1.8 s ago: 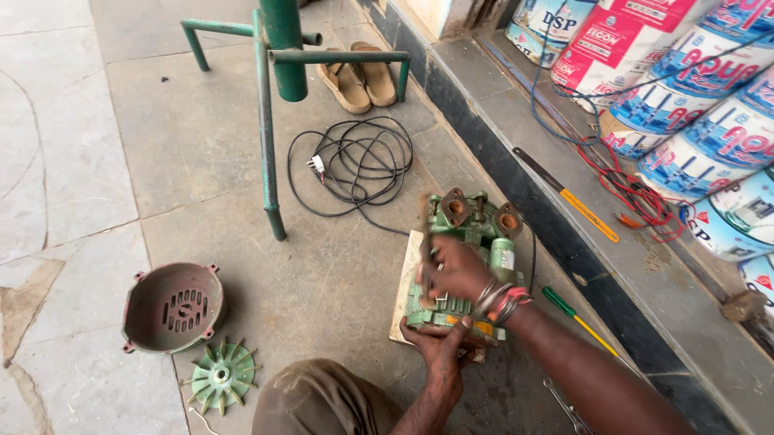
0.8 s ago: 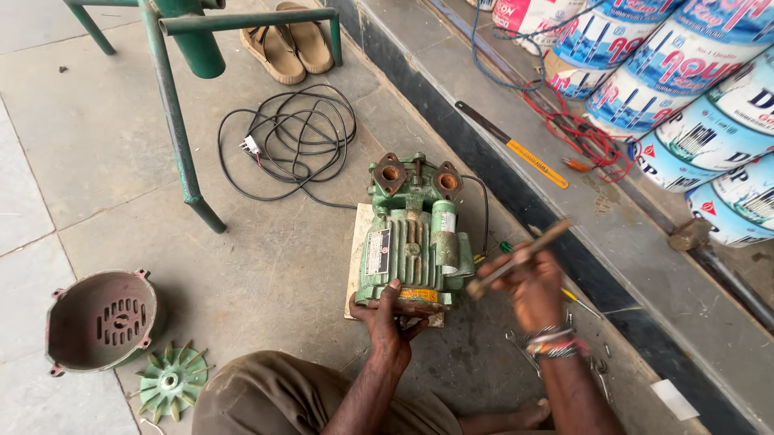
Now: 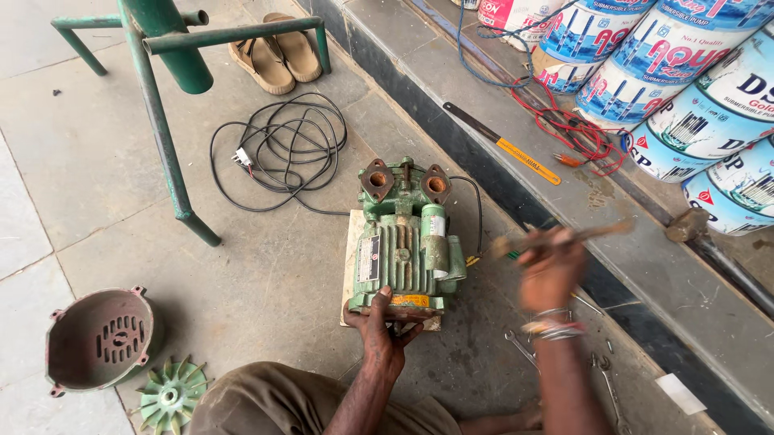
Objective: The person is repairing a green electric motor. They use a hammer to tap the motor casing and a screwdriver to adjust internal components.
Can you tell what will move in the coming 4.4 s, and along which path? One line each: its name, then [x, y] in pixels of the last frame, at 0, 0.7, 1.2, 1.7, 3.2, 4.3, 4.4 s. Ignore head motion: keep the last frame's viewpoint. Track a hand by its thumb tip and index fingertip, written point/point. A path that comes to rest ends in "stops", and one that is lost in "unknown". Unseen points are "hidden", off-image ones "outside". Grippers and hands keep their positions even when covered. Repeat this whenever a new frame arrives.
green electric pump motor: [402, 245] [398, 246] [397, 246] [360, 242] stops
rusty metal chisel: [562, 238] [503, 285] [466, 327] [397, 320] [498, 301] [388, 308] [403, 311]
pale wooden board: [391, 271] [391, 271] [383, 268] [353, 273] [347, 266] stops
left hand: [385, 292]/[350, 302] [374, 288]/[350, 302] [362, 286]/[345, 291] [289, 251]/[303, 270] [294, 254]/[315, 264] stops
right hand: [533, 236]/[521, 239] [506, 278]/[490, 283] [467, 318]/[452, 319] [395, 320]/[385, 324] [450, 294]/[441, 290] [397, 307]/[388, 301] [396, 307]/[391, 302]

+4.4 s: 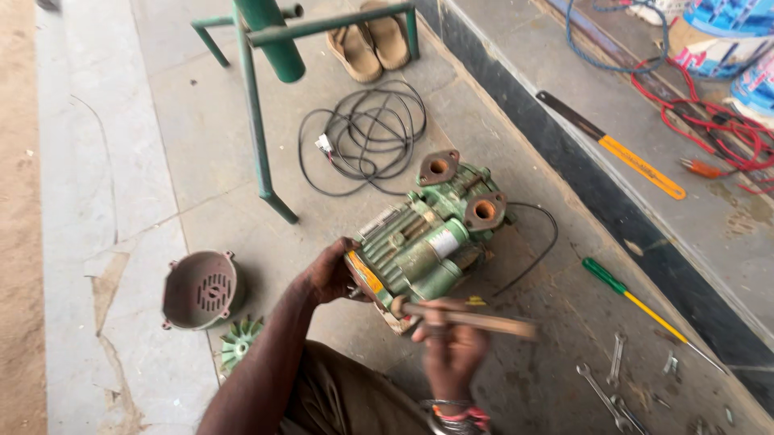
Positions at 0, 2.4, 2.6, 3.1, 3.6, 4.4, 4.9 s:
rusty metal chisel: [464, 318] [482, 362] stops
metal-handled hammer: hidden hidden [538, 255] [419, 242] [403, 239] [392, 225] [398, 213]
left hand: [357, 242]/[381, 255] [357, 279]/[388, 282] [352, 279]/[395, 269] [374, 288]/[410, 261] [369, 286]/[403, 266] stops

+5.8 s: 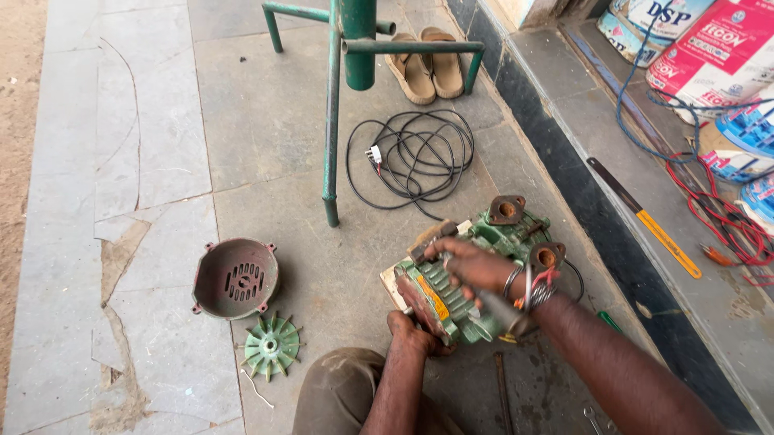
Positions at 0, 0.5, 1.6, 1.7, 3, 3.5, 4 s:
metal-handled hammer: [463, 271] [482, 271] outside outside [498, 417] [544, 422] outside
left hand: [399, 295]/[419, 292] [407, 289]/[425, 288] [483, 433]/[480, 417] outside/[472, 422] [420, 276]/[391, 253] [412, 288]/[379, 266] outside/[501, 432]
right hand: [450, 262]/[434, 250] [469, 266]/[457, 246] outside outside [486, 416]/[527, 386] [535, 414]/[576, 393] [610, 427]/[613, 420]

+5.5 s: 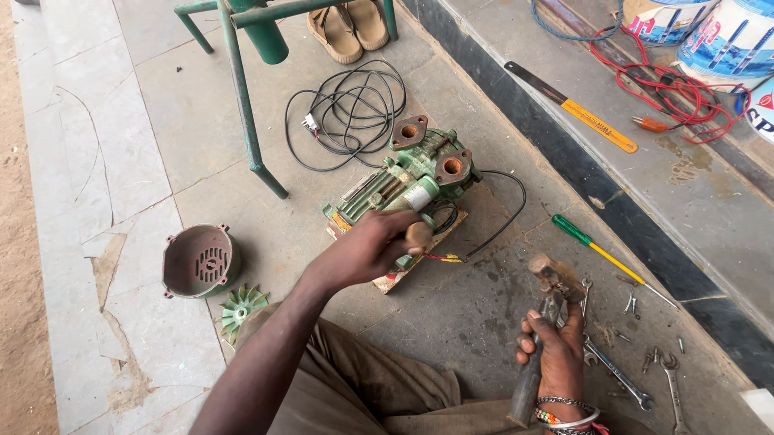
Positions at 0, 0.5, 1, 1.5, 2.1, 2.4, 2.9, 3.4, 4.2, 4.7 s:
rusty metal chisel: [411, 239] [491, 315] [529, 281] [520, 294] stops
metal-handled hammer: [543, 321] [578, 324] [583, 329] [571, 322] [429, 287] [447, 288] [438, 290] [448, 290] [446, 290] [433, 291]
left hand: [424, 249]/[423, 238] [494, 330]/[488, 316] [550, 297]/[538, 279] [429, 337]/[425, 327] [360, 241]/[330, 226] [372, 243]/[336, 226] stops
right hand: [532, 315]/[555, 292] [559, 319]/[589, 293] [564, 336]/[597, 308] [542, 326]/[609, 294] [425, 291]/[456, 238] [437, 289]/[477, 242] [431, 297]/[460, 244] [442, 291]/[475, 245] [442, 289]/[479, 244] [426, 296]/[455, 246]

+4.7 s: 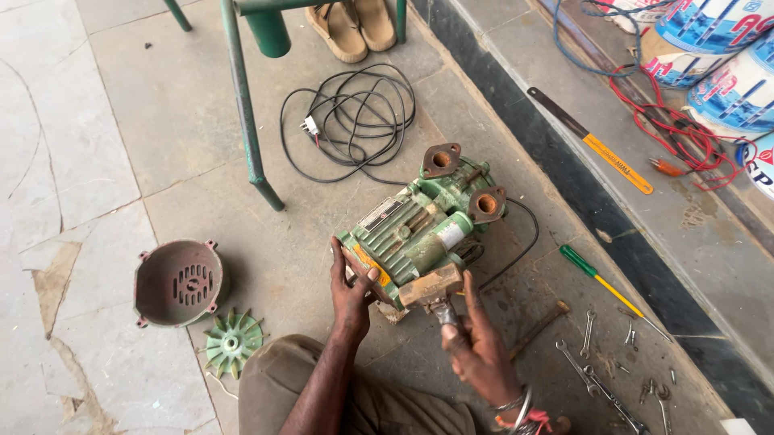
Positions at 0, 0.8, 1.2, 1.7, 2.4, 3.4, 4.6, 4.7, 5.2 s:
metal-handled hammer: [451, 326] [457, 325] [468, 324] [442, 328] [477, 345] [428, 369] [409, 241] [414, 239] [418, 221]
left hand: [376, 271]/[331, 242] [375, 270]/[331, 240] [375, 270]/[331, 240] [373, 269]/[331, 240] [363, 273]/[321, 244] [363, 267]/[317, 228] [317, 239]/[334, 224] [319, 240]/[332, 228] [323, 241]/[334, 232]
right hand: [445, 332]/[473, 278] [452, 327]/[481, 278] [460, 323]/[494, 278] [439, 328]/[473, 278] [473, 349]/[502, 301] [427, 364]/[459, 337] [400, 237]/[393, 241] [399, 232]/[393, 239] [405, 219]/[401, 227]

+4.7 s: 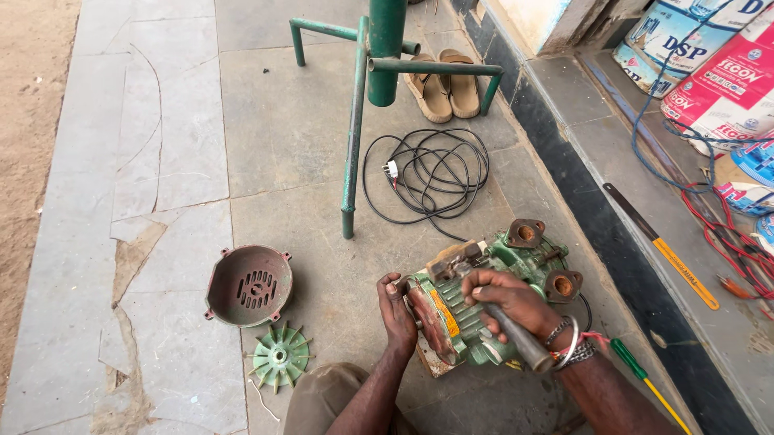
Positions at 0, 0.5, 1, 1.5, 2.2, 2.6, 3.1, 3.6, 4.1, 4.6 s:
metal-handled hammer: [486, 302] [490, 285] [494, 281] [474, 299] [471, 302] [473, 302] [483, 287] [484, 279] [468, 299] [474, 295]
left hand: [388, 279]/[398, 269] [389, 280]/[398, 274] [401, 286]/[412, 271] [394, 289]/[406, 278] [391, 289]/[401, 283] [390, 290]/[399, 284] stops

